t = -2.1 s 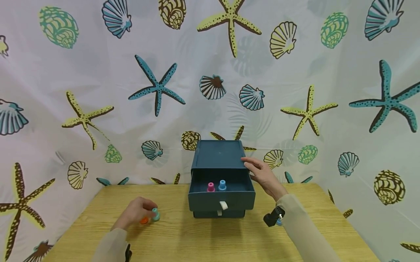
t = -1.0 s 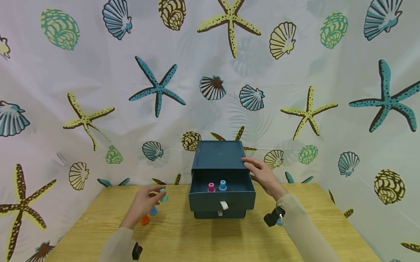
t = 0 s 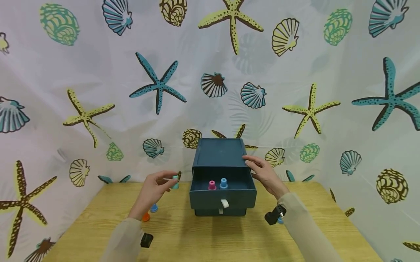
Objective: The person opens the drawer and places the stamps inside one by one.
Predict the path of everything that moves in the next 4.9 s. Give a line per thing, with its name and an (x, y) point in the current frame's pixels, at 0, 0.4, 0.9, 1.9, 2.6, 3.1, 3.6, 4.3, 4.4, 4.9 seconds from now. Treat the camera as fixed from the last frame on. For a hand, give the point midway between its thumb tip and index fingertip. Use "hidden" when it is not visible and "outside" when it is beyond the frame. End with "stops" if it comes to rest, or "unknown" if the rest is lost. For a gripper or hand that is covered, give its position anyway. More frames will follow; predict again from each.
mint green stamp: (175, 183) (179, 178) (183, 175) (197, 168) (211, 171) (219, 177) (229, 179) (236, 180) stops
left hand: (171, 172) (174, 168) (177, 165) (190, 159) (202, 163) (210, 170) (218, 172) (225, 173) stops

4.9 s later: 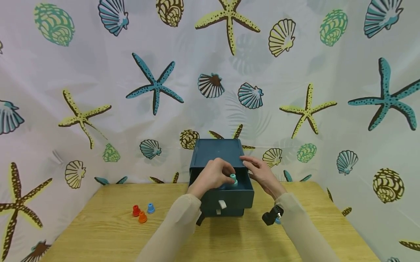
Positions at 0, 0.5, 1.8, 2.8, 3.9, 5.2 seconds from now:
blue drawer with white pull tab: (220, 200) (220, 200) (220, 200) (220, 200) (221, 199) (220, 186)
left hand: (223, 173) (222, 172) (210, 168) (209, 184) (214, 198) (212, 184)

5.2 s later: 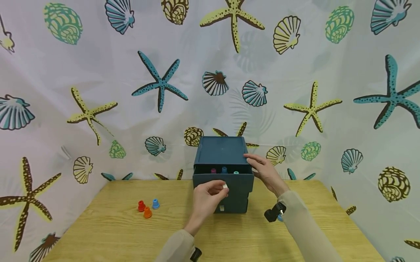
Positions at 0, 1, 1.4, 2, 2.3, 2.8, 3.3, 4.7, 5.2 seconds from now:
blue drawer with white pull tab: (223, 183) (223, 175) stops
left hand: (215, 181) (214, 173) (214, 171) (214, 171) (214, 171) (209, 179) (208, 186) (213, 193) (213, 199)

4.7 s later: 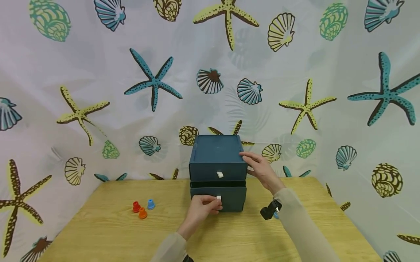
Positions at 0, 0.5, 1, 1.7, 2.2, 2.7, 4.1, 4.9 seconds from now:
blue drawer with white pull tab: (219, 196) (219, 200) (219, 205) (219, 210) stops
left hand: (209, 192) (209, 198) (209, 203) (209, 209) (209, 211) (209, 211) (193, 222) (167, 206)

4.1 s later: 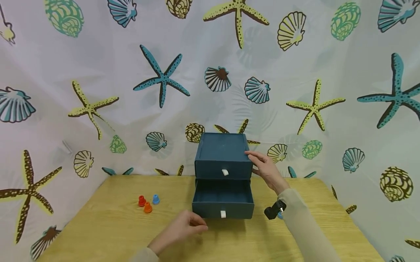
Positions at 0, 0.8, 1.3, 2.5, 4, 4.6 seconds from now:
left hand: (197, 218) (172, 202) (163, 195) (142, 192) (146, 198) (146, 194)

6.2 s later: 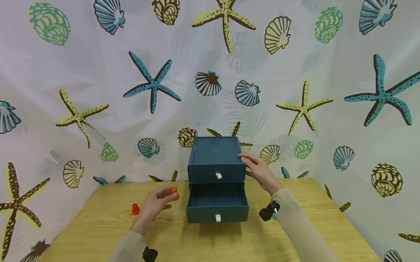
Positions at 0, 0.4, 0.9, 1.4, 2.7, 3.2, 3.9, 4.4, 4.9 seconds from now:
orange stamp: (175, 194) (179, 192) (185, 187) (195, 184) (209, 190) (209, 192) (207, 200) stops
left hand: (169, 184) (172, 182) (179, 178) (187, 175) (199, 182) (200, 183) (199, 182) (193, 179) (183, 177)

